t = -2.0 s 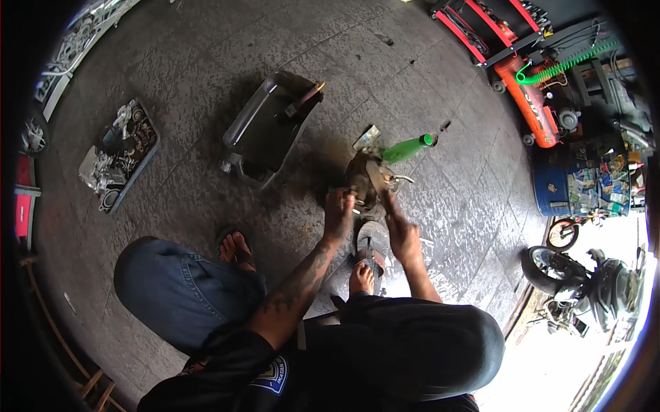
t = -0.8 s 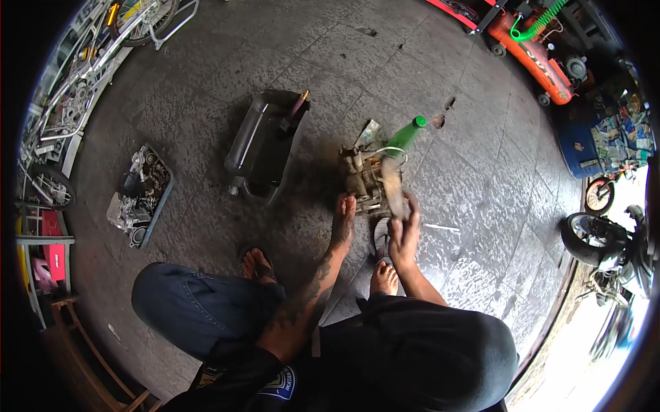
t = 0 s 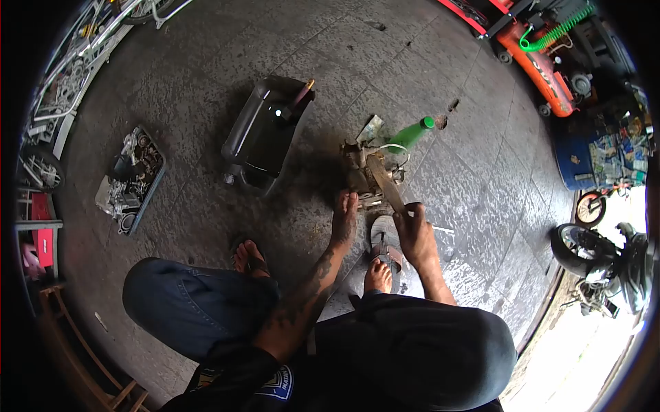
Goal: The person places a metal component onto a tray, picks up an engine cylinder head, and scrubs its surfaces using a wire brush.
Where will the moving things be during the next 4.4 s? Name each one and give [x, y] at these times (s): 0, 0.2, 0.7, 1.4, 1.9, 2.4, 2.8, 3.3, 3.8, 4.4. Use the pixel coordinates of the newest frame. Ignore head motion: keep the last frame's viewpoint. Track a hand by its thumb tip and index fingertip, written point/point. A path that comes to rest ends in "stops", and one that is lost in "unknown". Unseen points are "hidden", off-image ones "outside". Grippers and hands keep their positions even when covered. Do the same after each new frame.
wooden-handled wire brush: [387, 185] [409, 184] [387, 190] [389, 180] [411, 210] [388, 190] [391, 186] [391, 198] [483, 224] [458, 387]
left hand: [356, 194]/[361, 193] [356, 194]/[360, 197] [362, 197]/[362, 195] [368, 200]/[366, 194] [358, 190]/[360, 186] [355, 199]/[355, 190] [327, 157]/[325, 148] [349, 151]/[356, 139] [362, 169]/[361, 144] [350, 162]/[362, 139]
right hand: [399, 219]/[410, 209] [416, 222]/[426, 194] [395, 219]/[394, 192] [396, 215]/[398, 188] [408, 244]/[414, 219] [382, 228]/[387, 207] [385, 219]/[400, 195] [391, 227]/[405, 207] [470, 254]/[488, 240] [443, 393]/[449, 387]

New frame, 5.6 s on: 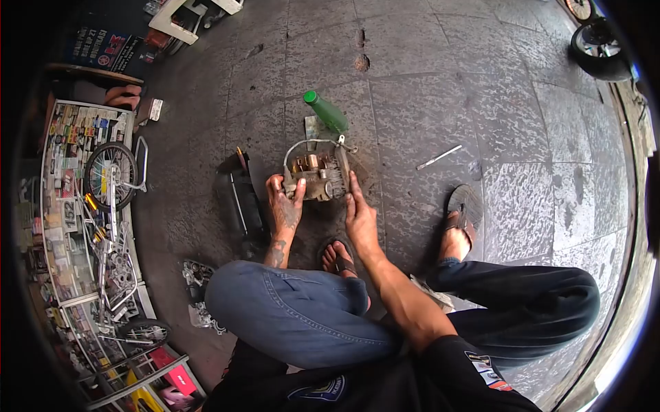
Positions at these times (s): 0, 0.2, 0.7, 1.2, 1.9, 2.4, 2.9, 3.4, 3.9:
wooden-handled wire brush: [345, 171] [357, 155] [351, 154] [299, 175] [301, 183] [307, 181] [294, 168] [310, 184] [312, 184]
left hand: [303, 180]/[283, 177] [305, 179]/[286, 176] [316, 199]/[280, 183] [309, 205]/[293, 189] [308, 207]/[295, 190] [312, 195]/[299, 183] stops
right hand: [351, 193]/[356, 171] [359, 184]/[364, 162] [360, 189]/[361, 156] [326, 206]/[308, 177] [328, 211]/[307, 183] [327, 213]/[313, 186] [319, 202]/[302, 171] [331, 218]/[323, 192] [336, 215]/[316, 186]

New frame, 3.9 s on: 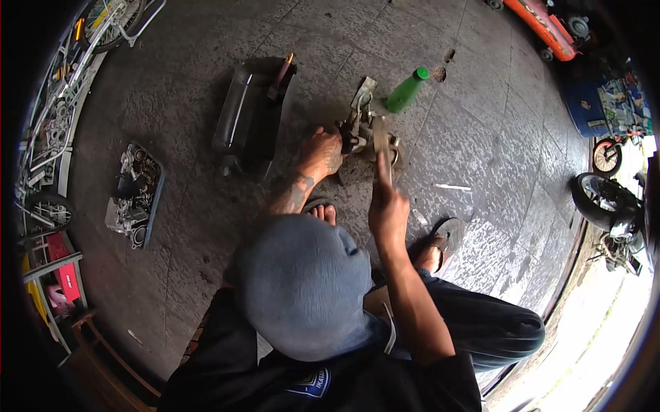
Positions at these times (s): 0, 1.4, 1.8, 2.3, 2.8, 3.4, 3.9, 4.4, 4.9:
wooden-handled wire brush: [382, 145] [379, 131] [377, 122] [387, 134] [388, 148] [379, 146] [375, 124] [410, 168] [414, 152]
left hand: [342, 153]/[336, 134] [339, 151]/[338, 134] [341, 154]/[342, 137] [343, 151]/[340, 135] [341, 149]/[339, 133] [342, 151]/[346, 131] [341, 150]/[346, 135] [344, 156]/[340, 130] [375, 128]/[348, 106]
right hand: [382, 187]/[387, 151] [374, 167]/[382, 129] [386, 170]/[386, 134] [401, 179]/[391, 144] [391, 185]/[387, 147] [360, 185]/[379, 154] [361, 167]/[379, 130] [391, 203]/[414, 179] [406, 179]/[419, 161]

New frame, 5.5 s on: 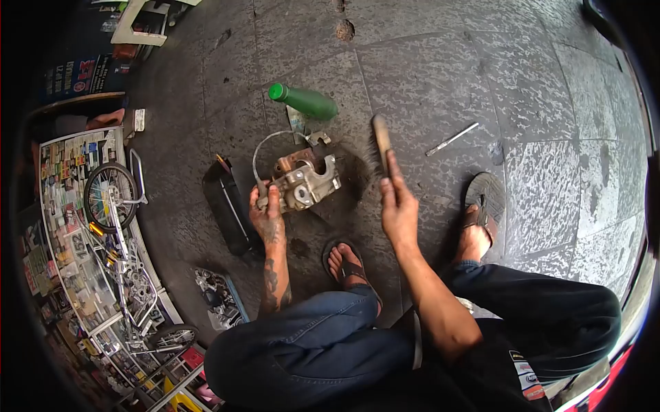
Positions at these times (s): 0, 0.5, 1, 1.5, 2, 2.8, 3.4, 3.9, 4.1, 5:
metal engine cylinder head: [305, 181] [301, 198] [294, 195] [297, 198] [299, 207] [312, 200] [307, 207] [312, 208] [316, 204] [321, 205]
wooden-handled wire brush: [384, 146] [355, 162] [328, 178] [324, 147] [358, 162] [353, 169] [313, 169] [353, 208] [342, 170] [356, 185]
left hand: [271, 187]/[267, 183] [270, 222]/[291, 211] [276, 222]/[293, 212] [281, 221]/[294, 213] [288, 219]/[296, 212] [291, 227]/[304, 223] [276, 195]/[288, 194] stops
right hand: [382, 181]/[390, 155] [365, 193]/[374, 163] [346, 203]/[341, 180] [343, 181]/[335, 156] [371, 186]/[371, 161] [366, 203]/[370, 174] [340, 208]/[329, 175] [363, 232]/[362, 204] [352, 202]/[354, 177] [368, 220]/[367, 193]

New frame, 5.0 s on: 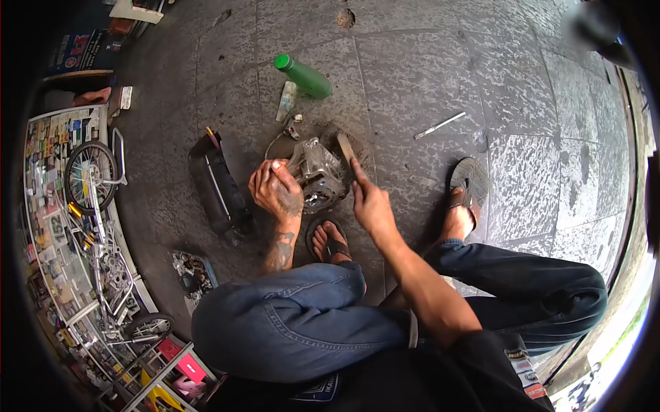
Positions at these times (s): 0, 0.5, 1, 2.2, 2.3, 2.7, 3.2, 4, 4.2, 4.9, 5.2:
wooden-handled wire brush: [350, 158] [356, 181] [352, 179] [344, 168] [342, 153] [343, 150] [351, 171] [356, 175] [348, 151] [337, 146] [352, 162]
right hand: [359, 192]/[360, 166] [358, 206]/[360, 178] [352, 208]/[359, 179] [341, 199]/[351, 169] [342, 190]/[351, 161] [345, 188]/[351, 156] [350, 203]/[355, 172] [359, 202]/[364, 175] [356, 189]/[359, 164] [343, 177]/[348, 152] [351, 185]/[356, 161]

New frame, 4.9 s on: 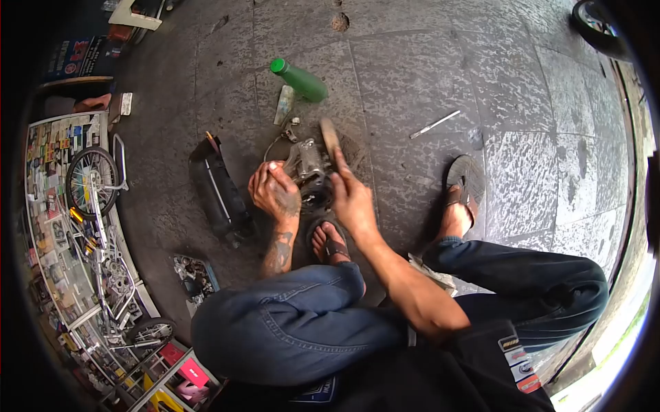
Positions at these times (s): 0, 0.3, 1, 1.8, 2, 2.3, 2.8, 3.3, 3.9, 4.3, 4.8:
wooden-handled wire brush: [333, 146] [348, 162] [341, 157] [341, 169] [338, 155] [334, 149] [341, 170] [324, 132] [310, 140] [295, 135] [331, 163]
right hand: [340, 177]/[344, 152] [348, 184]/[352, 161] [345, 184]/[349, 156] [331, 199]/[343, 174] [329, 190]/[344, 163] [338, 183]/[344, 155] [346, 188]/[345, 161] [333, 156]/[335, 134] [324, 170]/[320, 139] [320, 165]/[307, 139] [344, 192]/[337, 160]

